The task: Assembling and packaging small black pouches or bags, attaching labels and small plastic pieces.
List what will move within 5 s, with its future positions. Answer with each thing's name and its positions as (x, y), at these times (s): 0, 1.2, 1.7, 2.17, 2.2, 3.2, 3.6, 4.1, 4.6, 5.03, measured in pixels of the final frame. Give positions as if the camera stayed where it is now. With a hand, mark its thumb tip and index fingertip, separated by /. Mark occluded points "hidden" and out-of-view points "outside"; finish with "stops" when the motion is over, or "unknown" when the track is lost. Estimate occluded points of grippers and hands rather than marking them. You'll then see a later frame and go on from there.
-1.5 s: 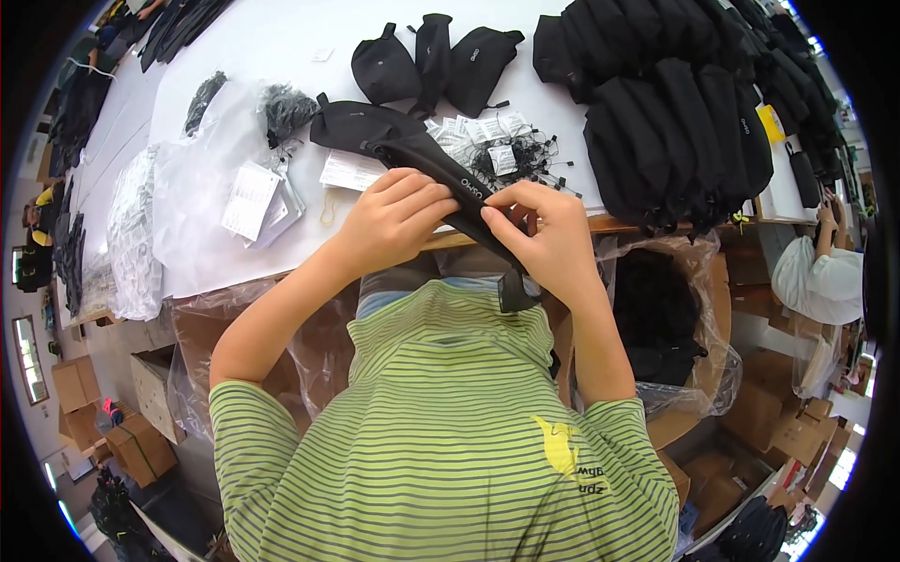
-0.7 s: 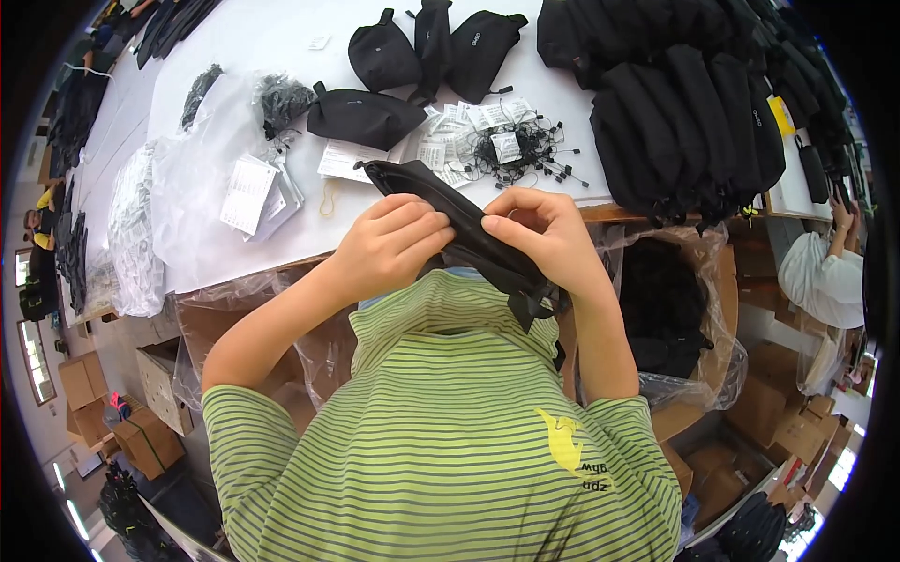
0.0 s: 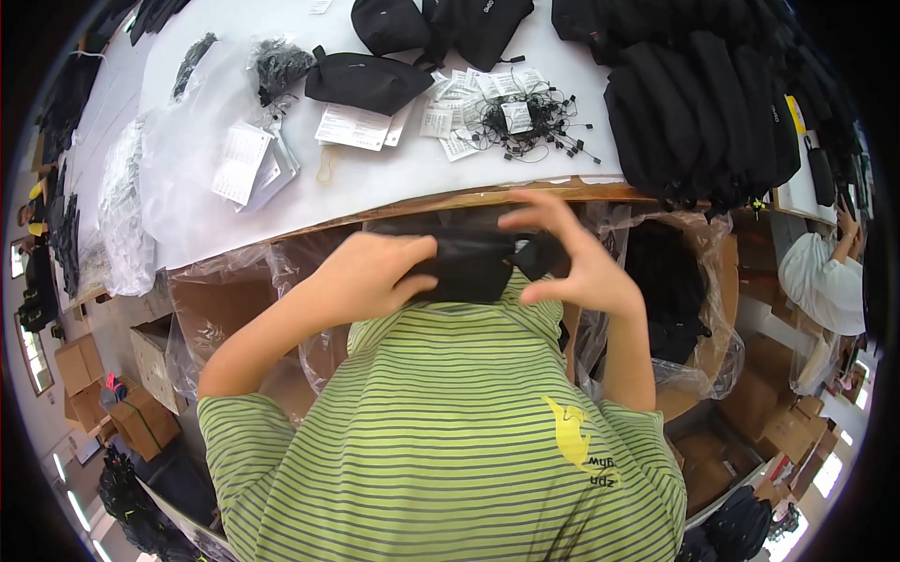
black zippered pouch: (457, 264) (461, 279) (473, 321) (477, 290) (480, 291) (468, 263) (471, 218) (480, 179) (451, 153) (448, 164)
black hang tag: hidden (608, 178) (587, 158) (469, 249) (474, 253) hidden hidden hidden hidden hidden
small white desiccant packet: hidden hidden hidden hidden hidden (441, 104) (461, 114) (435, 69) hidden hidden
left hand: (428, 277)/(423, 254) (442, 311)/(436, 285) (460, 346)/(449, 319) (463, 278)/(468, 264) (462, 284)/(466, 269) (430, 119)/(435, 100) (453, 126)/(445, 107) (415, 76)/(401, 41) (465, 166)/(455, 143) (456, 179)/(449, 149)
right hand: (516, 278)/(517, 201) (626, 166)/(606, 167) (600, 145)/(581, 159) (480, 272)/(513, 273) (482, 276)/(512, 275) (491, 294)/(503, 276) (511, 257)/(513, 240) (519, 227)/(519, 210) (513, 193)/(506, 195) (493, 210)/(512, 215)

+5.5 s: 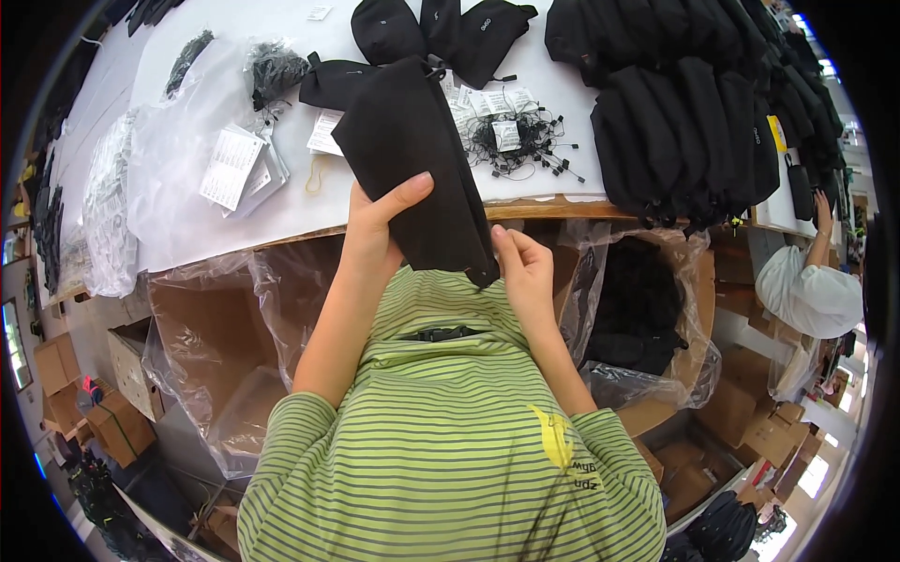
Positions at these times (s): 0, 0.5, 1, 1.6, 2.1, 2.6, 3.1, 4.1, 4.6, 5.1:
black zippered pouch: (418, 171) (475, 222) (429, 184) (466, 181) (477, 227) (678, 141) (767, 137) stops
black hang tag: hidden hidden hidden hidden hidden hidden hidden (309, 123) (345, 145) (408, 186)
black string tag fastener: hidden hidden hidden hidden hidden hidden hidden (516, 88) (588, 29) (443, 160)
left hand: (424, 176)/(416, 149) (485, 225)/(477, 189) (419, 151)/(433, 150) (397, 179)/(406, 150) (421, 204)/(412, 191) (362, 164)/(376, 153) (352, 161)/(335, 132) (319, 141)/(300, 138) (371, 152)/(340, 129) (424, 185)/(412, 172)
right hand: (497, 227)/(500, 255) (539, 165)/(549, 148) (485, 270)/(489, 256) (506, 228)/(527, 177) (533, 221)/(539, 210) (693, 185)/(705, 174) (757, 176)/(775, 156) (526, 64)/(527, 65) (584, 1)/(575, 5) (448, 167)/(455, 165)

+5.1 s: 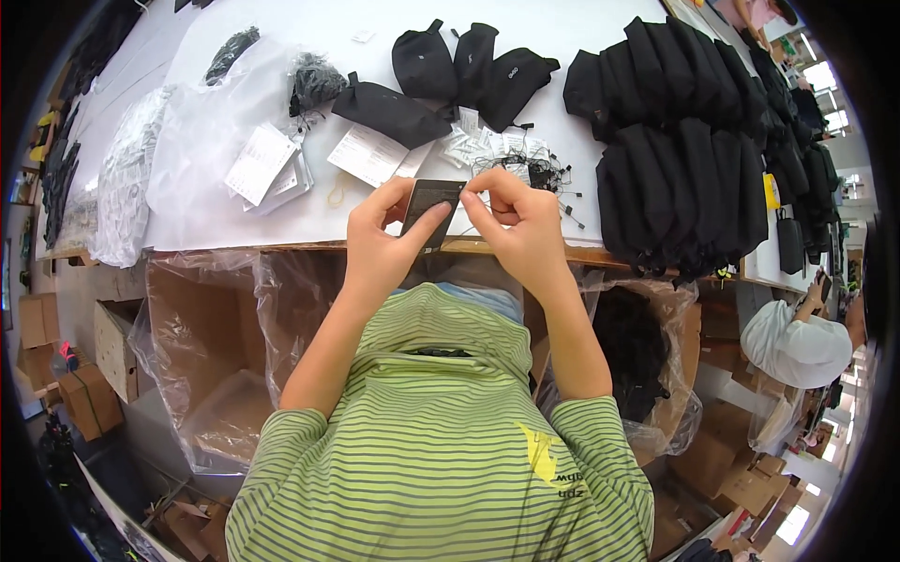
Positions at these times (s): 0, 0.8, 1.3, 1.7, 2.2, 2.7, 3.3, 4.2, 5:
black zippered pouch: (392, 112) (392, 112) (392, 112) (396, 117) (399, 109) (450, 158) (440, 180) (443, 190) (444, 190)
black hang tag: (430, 211) (438, 214) (452, 255) (464, 222) (483, 239) (505, 233) hidden hidden hidden
black string tag fastener: (465, 191) (473, 250) (462, 233) (480, 224) (501, 241) (501, 203) (455, 228) (483, 246) (477, 253)
left hand: (444, 212)/(434, 199) (435, 222)/(441, 209) (453, 223)/(450, 227) (372, 82)/(355, 74) (379, 57)/(365, 58) (483, 198)/(488, 179) (438, 229)/(440, 220) (469, 253)/(465, 252) (466, 263)/(458, 260)
right hand: (469, 198)/(475, 197) (469, 207)/(477, 204) (467, 228)/(466, 230) (482, 230)/(480, 231) (503, 245)/(500, 247) (503, 201)/(505, 200) (462, 239)/(462, 224) (497, 242)/(500, 244) (484, 252)/(487, 250)

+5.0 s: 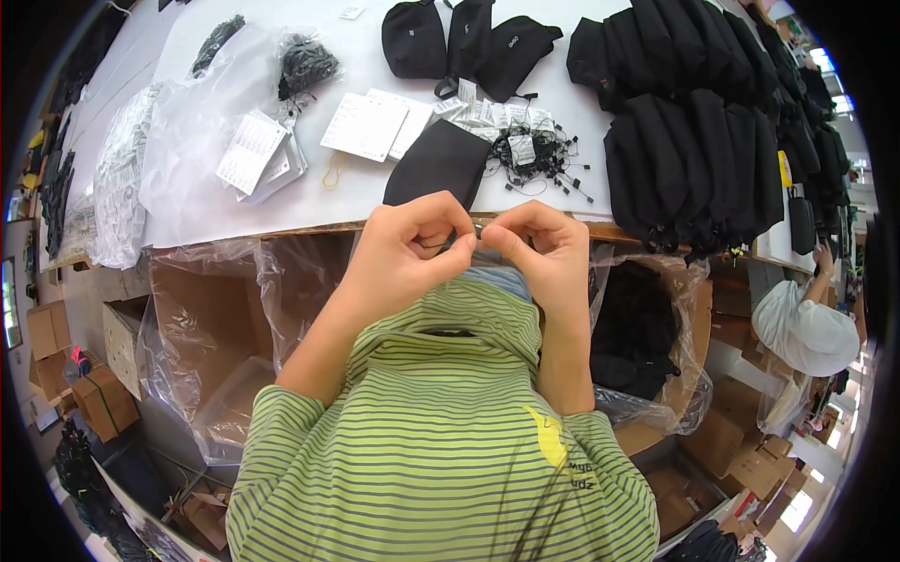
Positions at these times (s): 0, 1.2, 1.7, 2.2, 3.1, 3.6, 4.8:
black zippered pouch: (440, 166) (481, 206) (457, 191) (455, 195) (486, 196) (451, 217) (458, 285)
black hang tag: hidden hidden hidden hidden hidden (536, 330) (585, 177)
black string tag fastener: (478, 232) hidden hidden hidden hidden (529, 268) (561, 230)
left hand: (467, 242)/(458, 240) (445, 219)/(454, 205) (436, 222)/(444, 213) (433, 220)/(438, 211) (462, 211)/(457, 195) (420, 221)/(425, 205) (437, 316)/(436, 300)
right hand: (486, 230)/(489, 228) (534, 238)/(543, 223) (473, 221)/(473, 210) (471, 221)/(472, 213) (527, 260)/(542, 221) (523, 321)/(525, 299) (593, 179)/(579, 185)

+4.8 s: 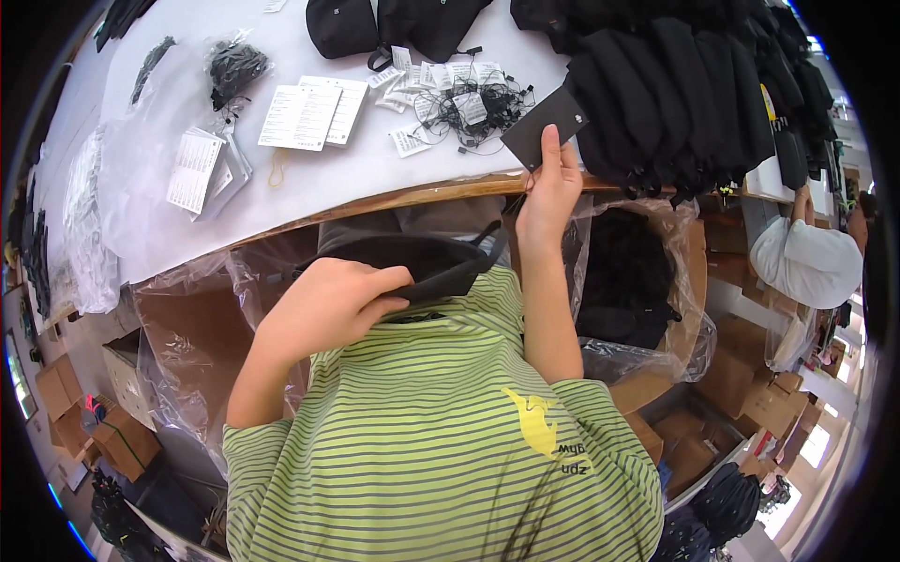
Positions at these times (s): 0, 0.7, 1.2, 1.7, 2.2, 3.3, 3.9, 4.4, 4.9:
black zippered pouch: (411, 271) (469, 283) (449, 265) (450, 231) (406, 188) (405, 193) (403, 196) (376, 181) (357, 166)
black hang tag: (543, 128) (457, 228) hidden hidden hidden hidden hidden hidden hidden
left hand: (401, 304)/(398, 287) (439, 289)/(445, 269) (440, 205)/(428, 185) (383, 131)/(378, 120) (378, 200)/(370, 152) (415, 205)/(413, 173) (407, 190)/(422, 176) (374, 162)/(392, 154) (378, 167)/(363, 145)
right hand: (552, 129)/(537, 138) (479, 246)/(502, 247) (477, 307)/(491, 283) (496, 279)/(500, 261) (466, 254)/(469, 231) (502, 186)/(480, 177) (456, 217)/(470, 212) (440, 276)/(451, 251) (445, 215)/(452, 202)

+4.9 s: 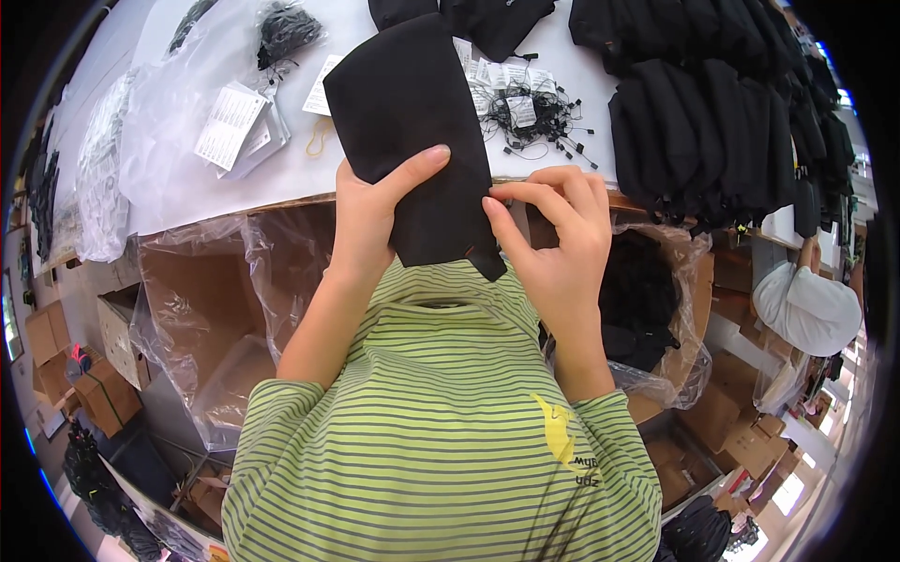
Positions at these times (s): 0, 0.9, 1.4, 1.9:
left hand: (443, 150)/(425, 126) (436, 149)/(417, 128) (440, 152)/(419, 130) (414, 140)/(417, 138)
right hand: (498, 209)/(508, 198) (508, 205)/(509, 196) (504, 201)/(506, 194) (493, 239)/(496, 216)

